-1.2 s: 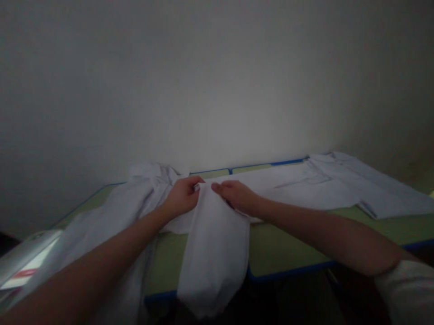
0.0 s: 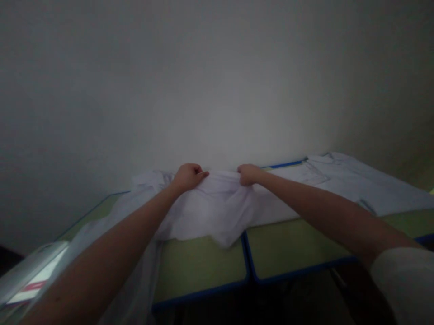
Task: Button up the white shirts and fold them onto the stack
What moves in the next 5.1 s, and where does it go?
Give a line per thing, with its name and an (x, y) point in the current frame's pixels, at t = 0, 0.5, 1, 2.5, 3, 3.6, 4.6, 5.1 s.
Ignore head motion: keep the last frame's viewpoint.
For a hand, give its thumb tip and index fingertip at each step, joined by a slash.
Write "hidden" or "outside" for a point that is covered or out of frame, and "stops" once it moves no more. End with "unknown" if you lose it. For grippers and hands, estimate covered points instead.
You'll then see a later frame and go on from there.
white button-up shirt: (239, 204) (248, 201) (248, 197) (249, 209) (239, 213) (247, 213) (255, 218) (268, 220)
left hand: (208, 173)/(201, 178) (211, 177)/(205, 182) (237, 203)/(243, 199) (180, 238)/(187, 236) (163, 244)/(170, 238) (229, 239)/(235, 218) (283, 199)/(278, 198) (302, 185)/(301, 184)
right hand: (243, 184)/(240, 177) (293, 162)/(291, 162) (269, 114)/(264, 114) (273, 192)/(267, 183) (227, 198)/(225, 195) (288, 220)/(281, 202) (325, 209)/(318, 205) (351, 221)/(366, 234)

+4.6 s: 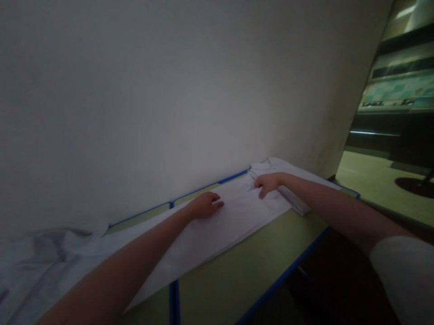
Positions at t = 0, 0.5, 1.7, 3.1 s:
white button-up shirt: (197, 233) (212, 229) (241, 216) outside
left hand: (223, 202)/(221, 201) (245, 179)/(244, 177) (256, 155)/(258, 152) outside
right hand: (262, 199)/(258, 195) (280, 206)/(291, 213) (287, 155)/(288, 146) outside

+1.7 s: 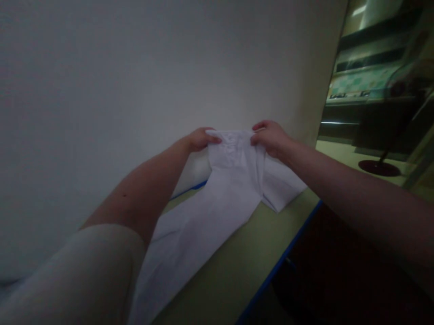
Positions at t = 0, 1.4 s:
white button-up shirt: (207, 217) outside
right hand: (250, 143)/(251, 132) outside

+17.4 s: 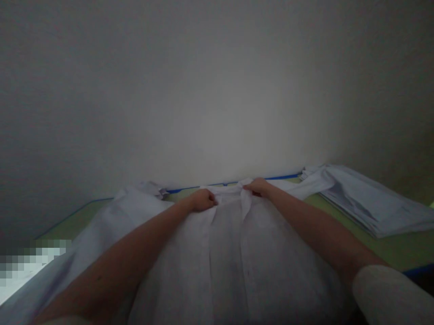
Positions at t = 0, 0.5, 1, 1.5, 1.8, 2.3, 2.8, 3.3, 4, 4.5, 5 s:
white button-up shirt: (227, 262) (228, 256) (227, 245) (232, 244) (230, 245) (230, 245) (231, 245) stops
left hand: (216, 203)/(212, 205) (219, 190)/(215, 184) (220, 179)/(220, 179) (225, 182)/(224, 181) (225, 181)/(223, 182) (226, 181)/(227, 181) (227, 186)/(227, 186) (226, 184)/(227, 185) (225, 184)/(225, 183) (225, 180)/(225, 176) (229, 180)/(228, 184)
right hand: (243, 186)/(249, 189) (231, 188)/(237, 193) (233, 175)/(232, 180) (232, 179)/(235, 183) (230, 180)/(232, 183) (228, 180)/(228, 183) (229, 184)/(230, 187) (231, 183)/(229, 186) (229, 183)/(229, 185) (230, 182)/(230, 183) (232, 180)/(231, 180)

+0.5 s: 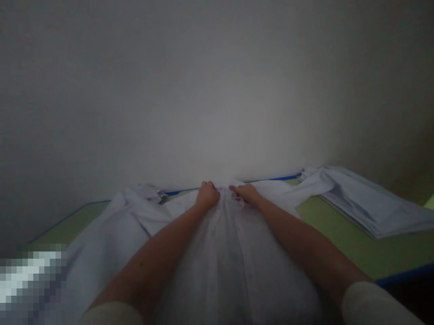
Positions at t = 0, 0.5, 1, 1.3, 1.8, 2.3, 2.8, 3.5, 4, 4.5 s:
white button-up shirt: (229, 262) (227, 250) (233, 249) (231, 250) (231, 250) (232, 251) stops
left hand: (219, 193)/(215, 188) (221, 182)/(220, 183) (226, 185)/(224, 184) (225, 185)/(223, 185) (227, 184)/(228, 184) (227, 189)/(227, 189) (227, 188)/(227, 188) (226, 187)/(226, 186) (225, 184)/(225, 179) (230, 183)/(228, 188)
right hand: (231, 191)/(237, 197) (233, 178)/(232, 183) (233, 182)/(236, 186) (230, 183)/(232, 186) (229, 184)/(228, 187) (230, 187)/(230, 191) (232, 187)/(230, 189) (230, 186)/(229, 188) (231, 185)/(230, 186) (232, 183)/(231, 183)

